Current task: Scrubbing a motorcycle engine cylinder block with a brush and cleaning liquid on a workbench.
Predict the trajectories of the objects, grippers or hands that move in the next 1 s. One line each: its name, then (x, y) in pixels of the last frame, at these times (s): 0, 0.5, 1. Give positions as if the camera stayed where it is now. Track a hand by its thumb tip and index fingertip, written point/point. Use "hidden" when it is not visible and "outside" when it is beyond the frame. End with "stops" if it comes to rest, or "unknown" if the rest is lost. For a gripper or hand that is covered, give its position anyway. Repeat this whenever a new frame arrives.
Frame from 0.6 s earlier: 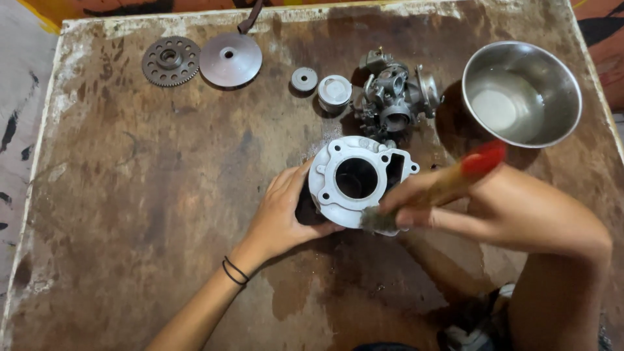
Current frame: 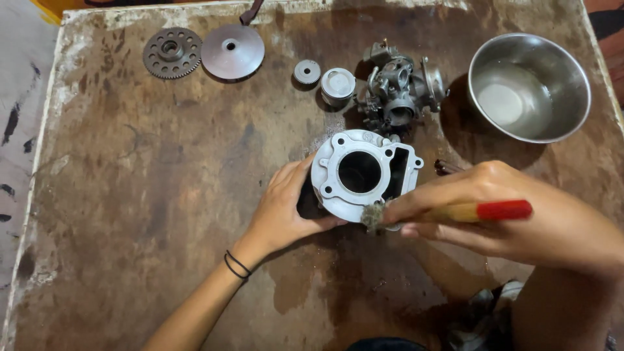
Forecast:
wooden brush with red-tipped handle: (449, 213) (459, 149) (473, 170)
right hand: (413, 213)/(389, 198) (420, 173)/(400, 156) (441, 222)/(411, 205)

